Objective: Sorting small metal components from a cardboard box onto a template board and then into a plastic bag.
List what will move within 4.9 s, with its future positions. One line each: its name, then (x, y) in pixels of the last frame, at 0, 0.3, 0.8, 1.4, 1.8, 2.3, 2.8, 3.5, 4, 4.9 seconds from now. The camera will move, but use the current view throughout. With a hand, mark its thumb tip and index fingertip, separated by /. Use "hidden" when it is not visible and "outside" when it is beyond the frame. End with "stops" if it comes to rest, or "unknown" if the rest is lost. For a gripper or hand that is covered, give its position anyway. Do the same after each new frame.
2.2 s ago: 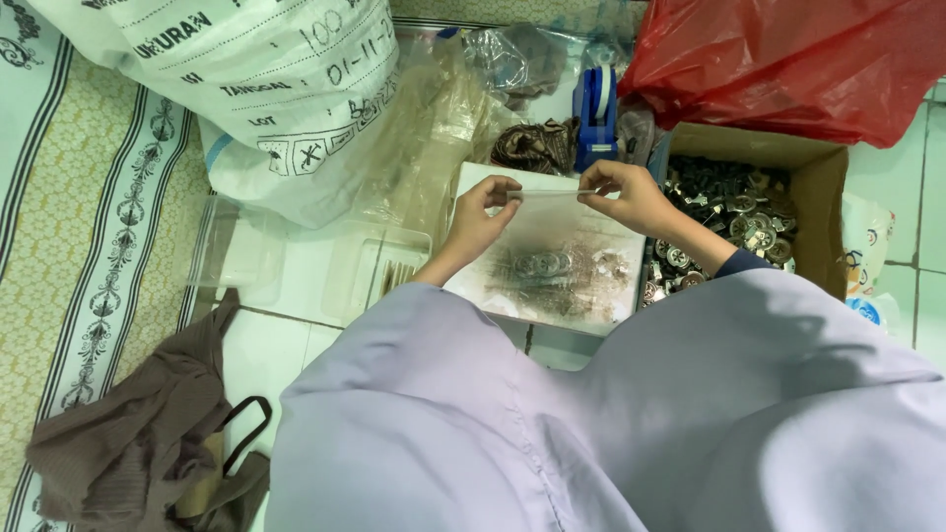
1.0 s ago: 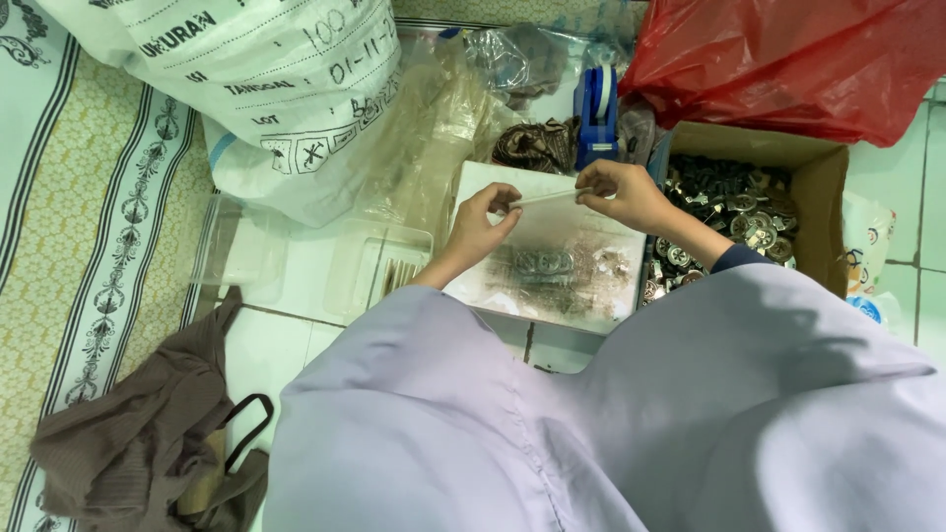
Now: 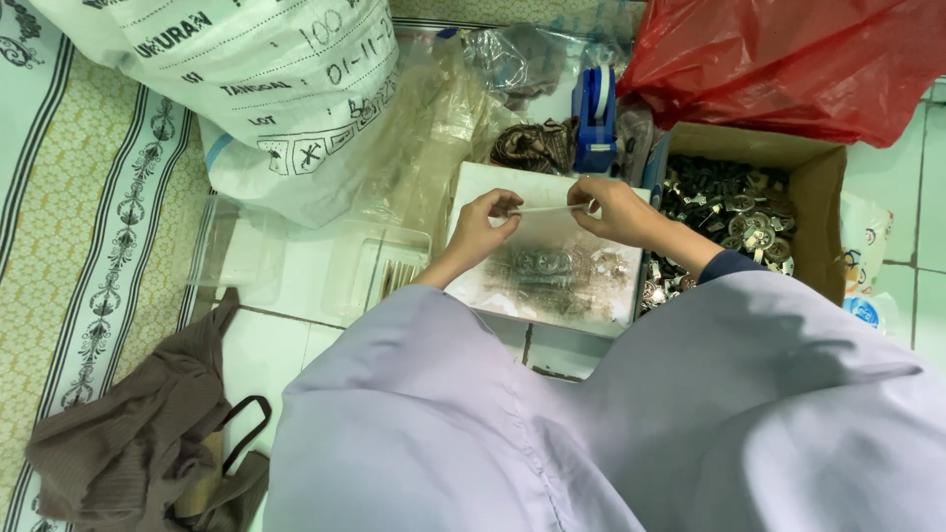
left hand: (518, 219)/(521, 203) (517, 225)/(523, 216) (520, 230)/(523, 220) (525, 244)/(524, 235) (525, 241)/(526, 229) (533, 249)/(528, 240) (532, 240)/(530, 225) (545, 221)/(551, 222) (538, 221)/(554, 235) (535, 216)/(552, 228)
right hand: (578, 214)/(572, 200) (580, 220)/(572, 215) (573, 228)/(569, 207) (576, 239)/(571, 232) (574, 237)/(571, 225) (569, 246)/(566, 236) (568, 226)/(560, 223) (568, 231)/(557, 218) (567, 219)/(553, 212) (571, 227)/(560, 214)

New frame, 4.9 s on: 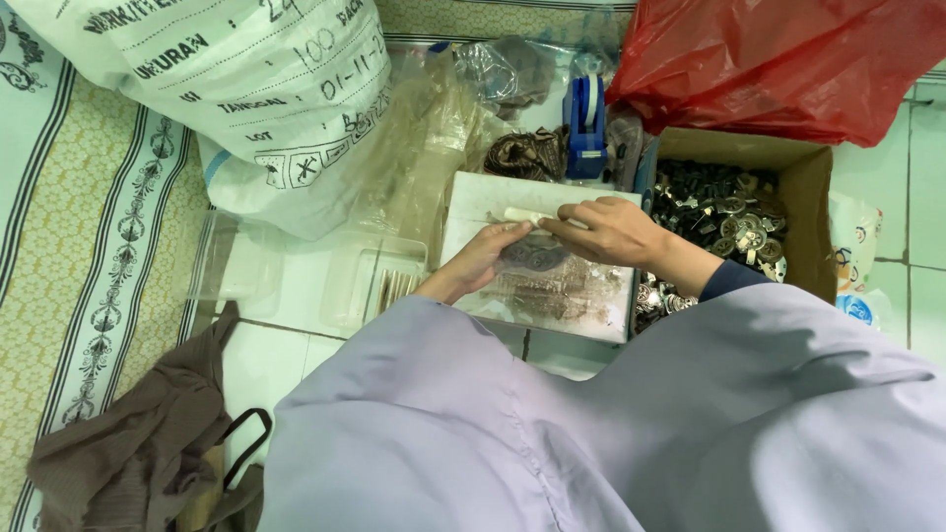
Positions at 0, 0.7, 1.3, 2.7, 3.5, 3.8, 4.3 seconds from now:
left hand: (526, 223)/(543, 234) (520, 214)/(527, 211) (527, 215)/(535, 220) (523, 222)/(525, 215) (526, 228)/(527, 226) stops
right hand: (561, 233)/(549, 221) (559, 220)/(555, 208) (568, 225)/(564, 212) (566, 205)/(559, 203) (550, 220)/(541, 223) (582, 163)/(571, 174) (589, 166)/(594, 161)

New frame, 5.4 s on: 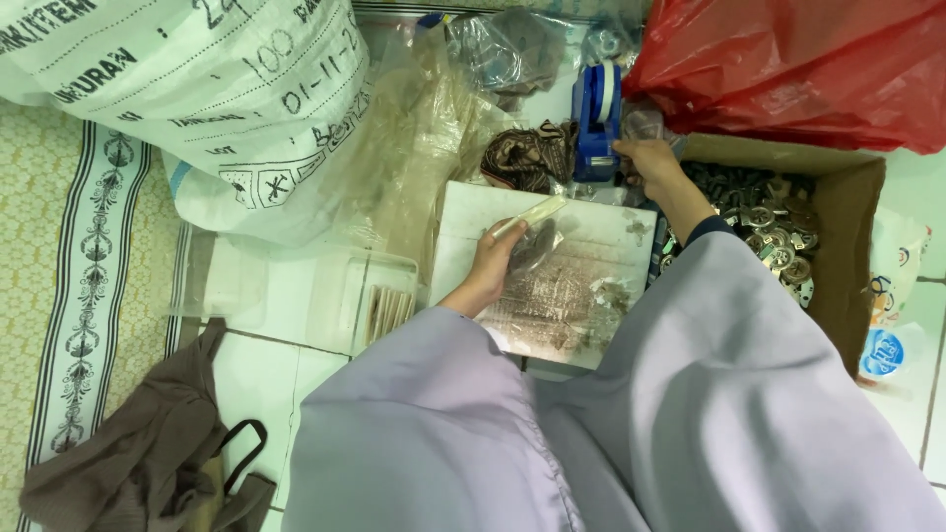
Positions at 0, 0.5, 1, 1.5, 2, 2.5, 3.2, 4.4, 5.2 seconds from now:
left hand: (531, 222)/(533, 217) (530, 223)/(533, 217) (529, 223)/(533, 218) (528, 222)/(531, 216) (527, 223)/(531, 218) (533, 218)/(537, 216) (540, 234)/(552, 229) (557, 261)/(546, 239) (544, 253)/(531, 232)
right hand: (612, 141)/(617, 148) (607, 160)/(611, 169) (599, 170)/(606, 173) (597, 171)/(607, 176) (605, 180)/(609, 178) (570, 219)/(563, 208) (544, 234)/(544, 224) (553, 245)/(552, 242) (543, 230)/(537, 236)

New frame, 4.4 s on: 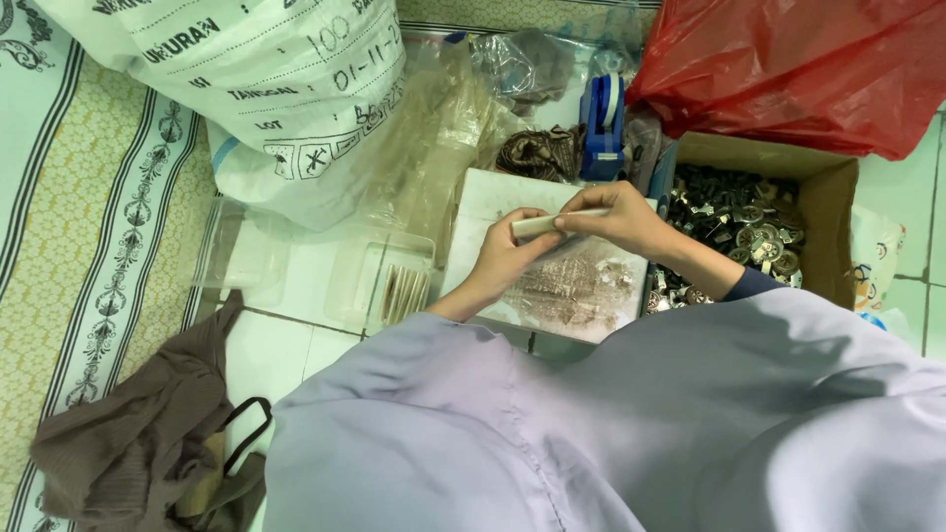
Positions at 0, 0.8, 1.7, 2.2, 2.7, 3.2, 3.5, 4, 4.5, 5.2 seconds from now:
small clear plastic bag of metal parts: (554, 228) (539, 221) (387, 267) (381, 262) (381, 266) (385, 268) (387, 267) (389, 270) hidden hidden
left hand: (564, 239)/(554, 221) (551, 233)/(540, 217) (374, 274)/(376, 278) (375, 278)/(367, 285) (385, 289)/(379, 294) (386, 289)/(381, 283) (390, 287)/(382, 275) (415, 295)/(381, 267) (427, 298)/(389, 252) (431, 302)/(390, 251)
right hand: (560, 224)/(559, 223) (552, 211)/(546, 218) (402, 260)/(399, 253) (389, 248)/(381, 246) (393, 250)/(383, 252) (392, 246)/(387, 245) (384, 238)/(389, 241) (388, 238)/(391, 240) (399, 229)/(400, 232) (393, 222)/(399, 225)

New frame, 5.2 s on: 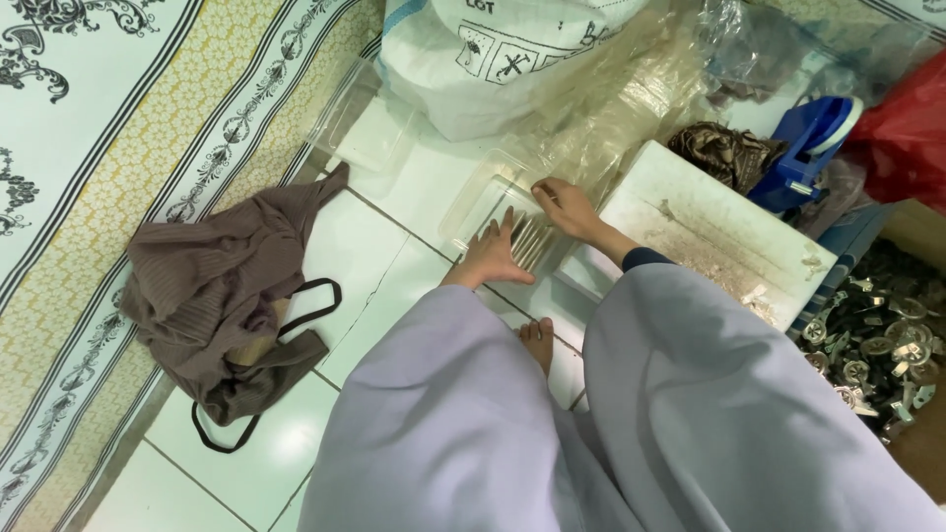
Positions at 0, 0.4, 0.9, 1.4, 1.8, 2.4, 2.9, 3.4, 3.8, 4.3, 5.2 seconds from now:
left hand: (537, 281)/(509, 210) (534, 279)/(539, 209) (672, 234)/(708, 179) (838, 330)/(852, 330) (787, 370)/(818, 337) (787, 363)/(813, 332) (752, 376)/(798, 347) (761, 346)/(788, 334) (757, 370)/(794, 363) (757, 363)/(778, 341) (807, 302)/(816, 298)
right hand: (537, 186)/(535, 189) (608, 211)/(606, 201) (753, 267)/(752, 244) (825, 374)/(848, 341) (826, 380)/(868, 347) (823, 368)/(865, 340) (776, 406)/(807, 367) (830, 393)/(855, 372) (807, 398)/(835, 364) (808, 391)/(820, 372) (815, 317)/(822, 300)

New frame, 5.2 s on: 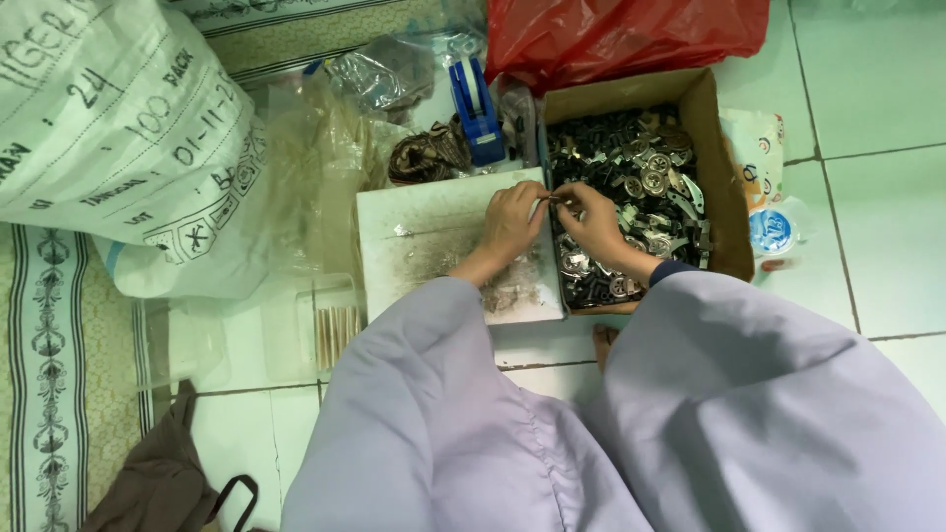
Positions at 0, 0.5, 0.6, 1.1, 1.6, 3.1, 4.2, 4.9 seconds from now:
round silver metal component: (551, 198) (499, 221) (494, 219) stops
round silver metal component: hidden hidden hidden hidden hidden (621, 219) (492, 209) hidden
left hand: (547, 201)/(549, 195) (498, 241)/(504, 224) (500, 241)/(502, 218) (524, 218)/(522, 189) (622, 241)/(620, 201) (616, 222)/(607, 199) (486, 212)/(484, 195) (498, 237)/(497, 211)
right hand: (560, 207)/(554, 193) (516, 255)/(508, 224) (511, 254)/(507, 220) (549, 221)/(548, 190) (639, 258)/(623, 219) (616, 229)/(620, 205) (518, 235)/(510, 207) (514, 244)/(505, 212)

